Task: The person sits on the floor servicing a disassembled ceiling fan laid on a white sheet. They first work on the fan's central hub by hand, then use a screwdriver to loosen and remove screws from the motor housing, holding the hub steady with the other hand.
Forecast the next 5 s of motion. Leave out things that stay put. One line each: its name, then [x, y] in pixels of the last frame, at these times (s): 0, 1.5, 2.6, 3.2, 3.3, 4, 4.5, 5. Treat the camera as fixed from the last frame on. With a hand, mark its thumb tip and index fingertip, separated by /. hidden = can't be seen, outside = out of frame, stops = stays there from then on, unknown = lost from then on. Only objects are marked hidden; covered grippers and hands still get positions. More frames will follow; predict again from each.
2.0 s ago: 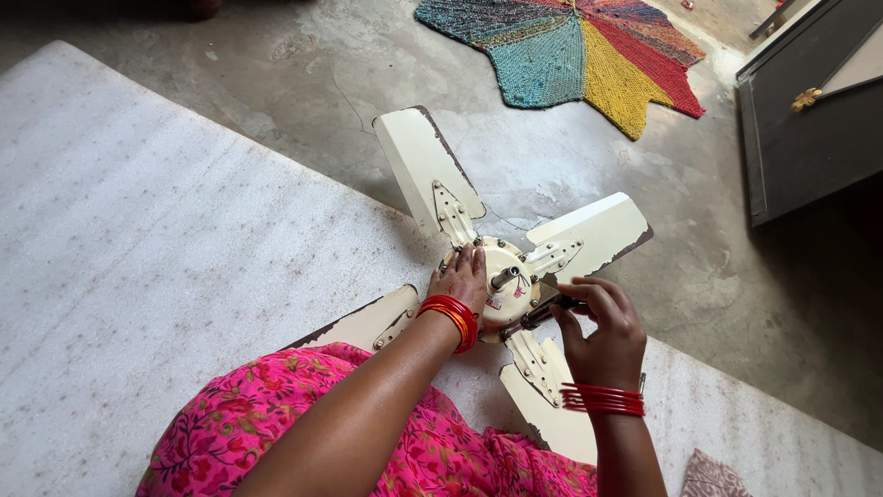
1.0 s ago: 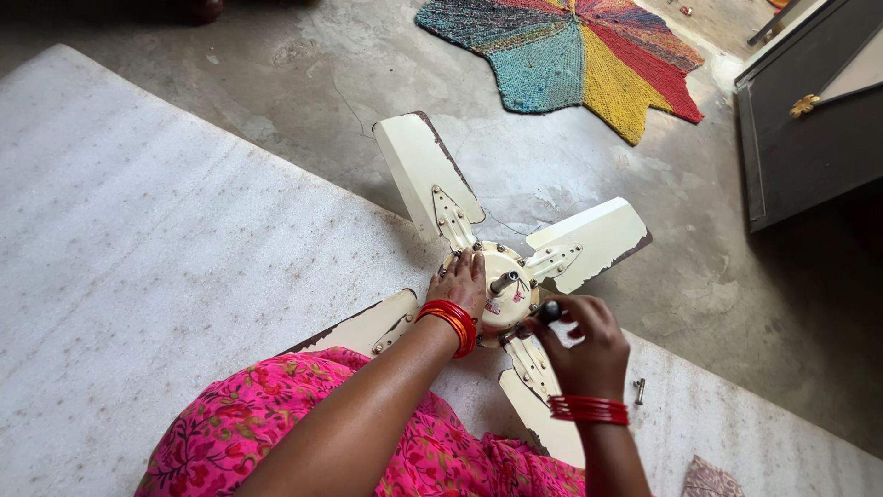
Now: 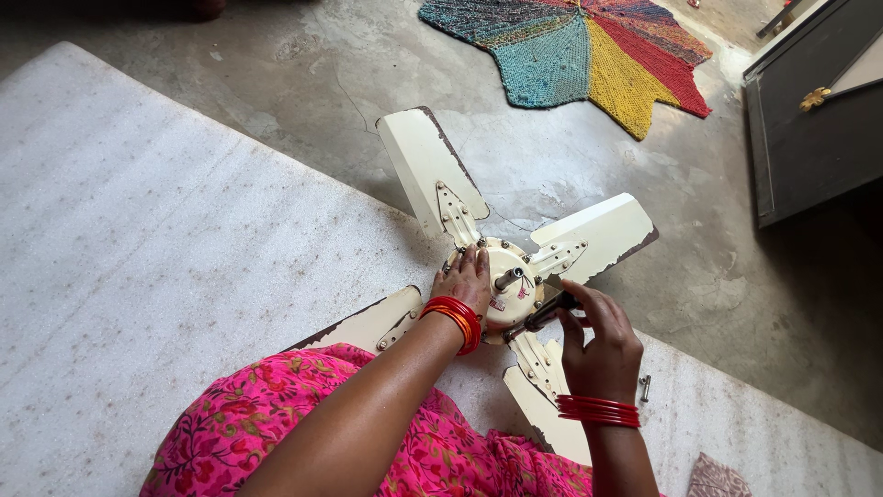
black-handled screwdriver: [545, 313] [545, 319] [525, 340] [497, 329] [498, 330] [500, 277] [494, 262] [497, 260]
left hand: [483, 323]/[480, 246] [484, 319]/[479, 246] [480, 314]/[479, 246] [476, 315]/[478, 251] [478, 309]/[479, 247] [496, 307]/[489, 284] [494, 287]/[477, 270] [501, 288]/[483, 271]
right hand: [559, 309]/[565, 279] [557, 307]/[566, 291] [547, 315]/[540, 301] [482, 342]/[499, 315] [486, 336]/[499, 312] [475, 359]/[480, 347] [449, 407]/[453, 390] [452, 403]/[455, 383]

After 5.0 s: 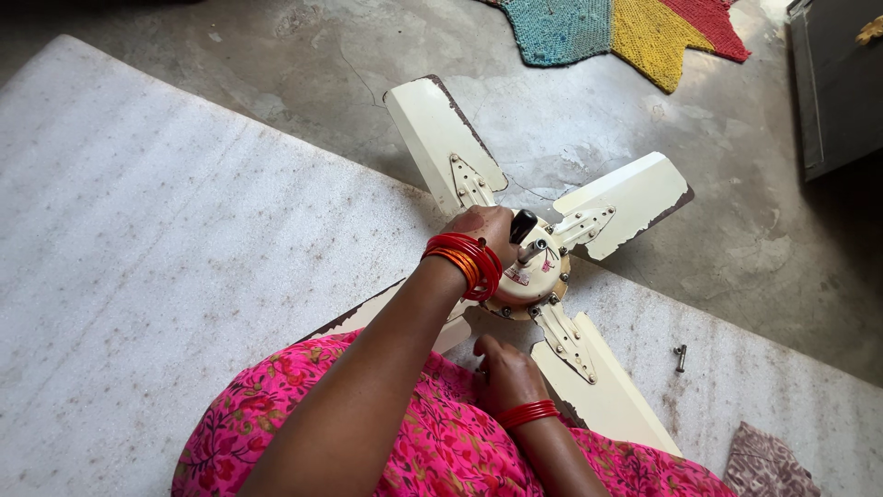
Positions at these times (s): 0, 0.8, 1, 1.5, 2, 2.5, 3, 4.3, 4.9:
right hand: [479, 376]/[481, 356] [430, 381]/[426, 373] [433, 379]/[426, 367] [446, 386]/[450, 385] [651, 356]/[643, 352] [635, 362]/[629, 352] [634, 362]/[633, 351] [641, 357]/[641, 349] [647, 346]/[647, 336]

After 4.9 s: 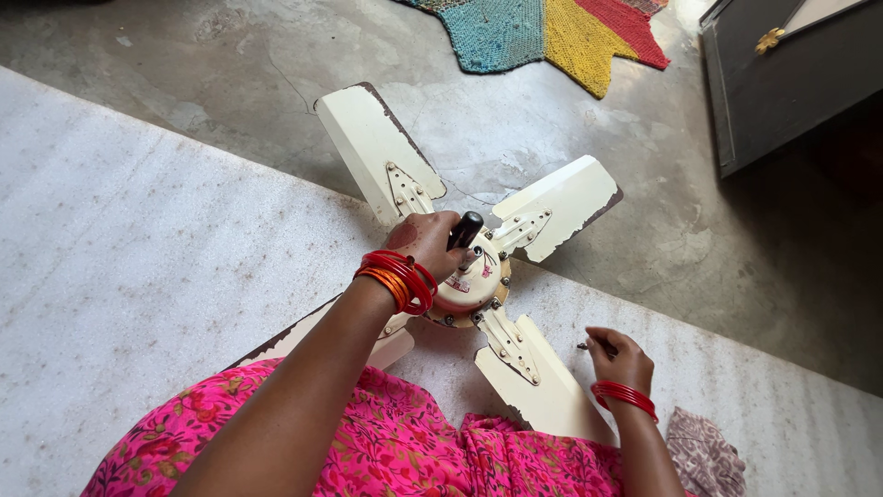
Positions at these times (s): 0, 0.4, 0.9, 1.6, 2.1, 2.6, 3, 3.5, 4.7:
black-handled screwdriver: [464, 232] [507, 276] [538, 289] [543, 292] [543, 295] [541, 288] [537, 287] [534, 289] [527, 294]
small metal screw: [582, 345] [616, 345] hidden hidden hidden hidden hidden hidden hidden
left hand: [471, 257]/[457, 236] [509, 302]/[496, 285] [478, 274]/[458, 234] [467, 305]/[462, 235] [464, 295]/[464, 232] [468, 303]/[464, 234] stops
right hand: [589, 340]/[589, 331] [512, 287]/[510, 273] [559, 280]/[572, 271] [553, 284]/[578, 277] [539, 292]/[563, 283] [537, 275]/[561, 274] [530, 281]/[552, 269] [529, 285]/[547, 272] [521, 297]/[532, 289]

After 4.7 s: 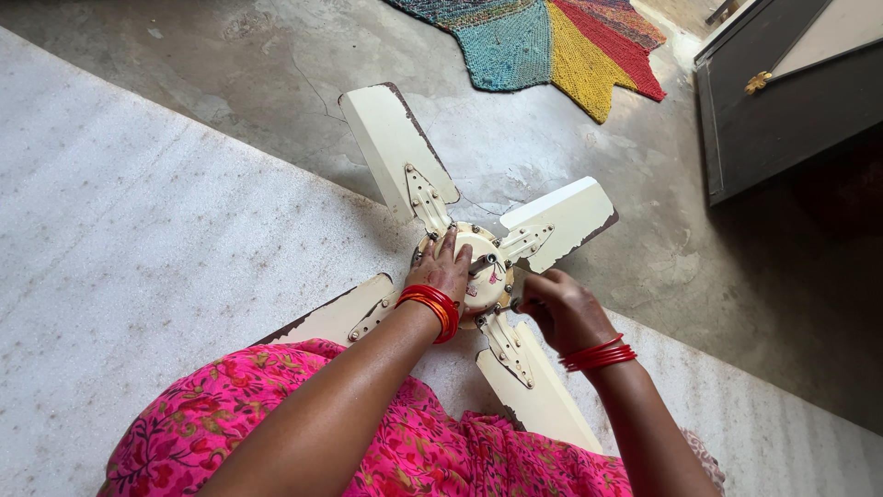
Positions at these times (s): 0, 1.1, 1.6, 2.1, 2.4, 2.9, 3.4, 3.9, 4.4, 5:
right hand: [518, 306]/[530, 299] [533, 296]/[556, 292] [532, 297]/[555, 293] [532, 297]/[553, 294] [531, 295]/[549, 288] [528, 296]/[546, 287] [523, 300]/[534, 291] [542, 302]/[557, 291] [542, 304]/[549, 292] [530, 304]/[539, 295]

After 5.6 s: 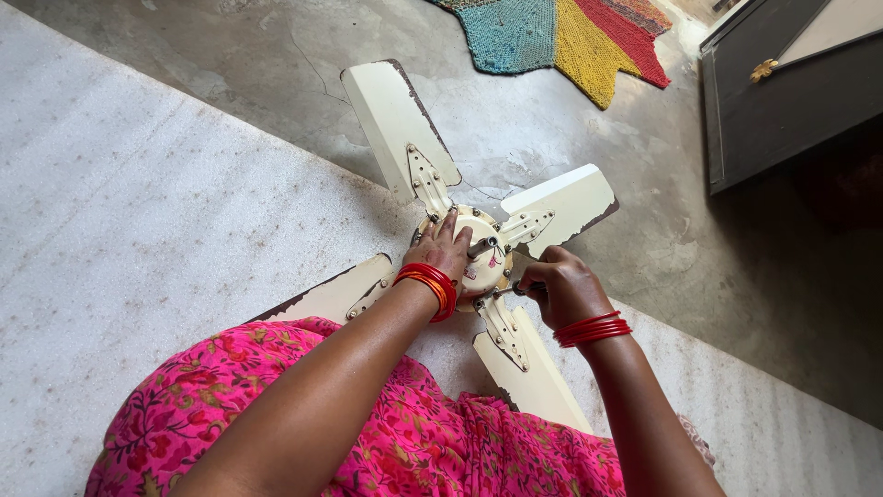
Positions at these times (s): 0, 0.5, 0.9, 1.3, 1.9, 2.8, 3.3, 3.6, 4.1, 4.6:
right hand: [527, 291]/[524, 287] [538, 295]/[540, 281] [539, 296]/[543, 281] [538, 296]/[541, 280] [534, 292]/[536, 279] [526, 293]/[527, 286] [515, 291]/[518, 288] [524, 272]/[538, 262] [528, 282]/[545, 276] [529, 280]/[546, 275]

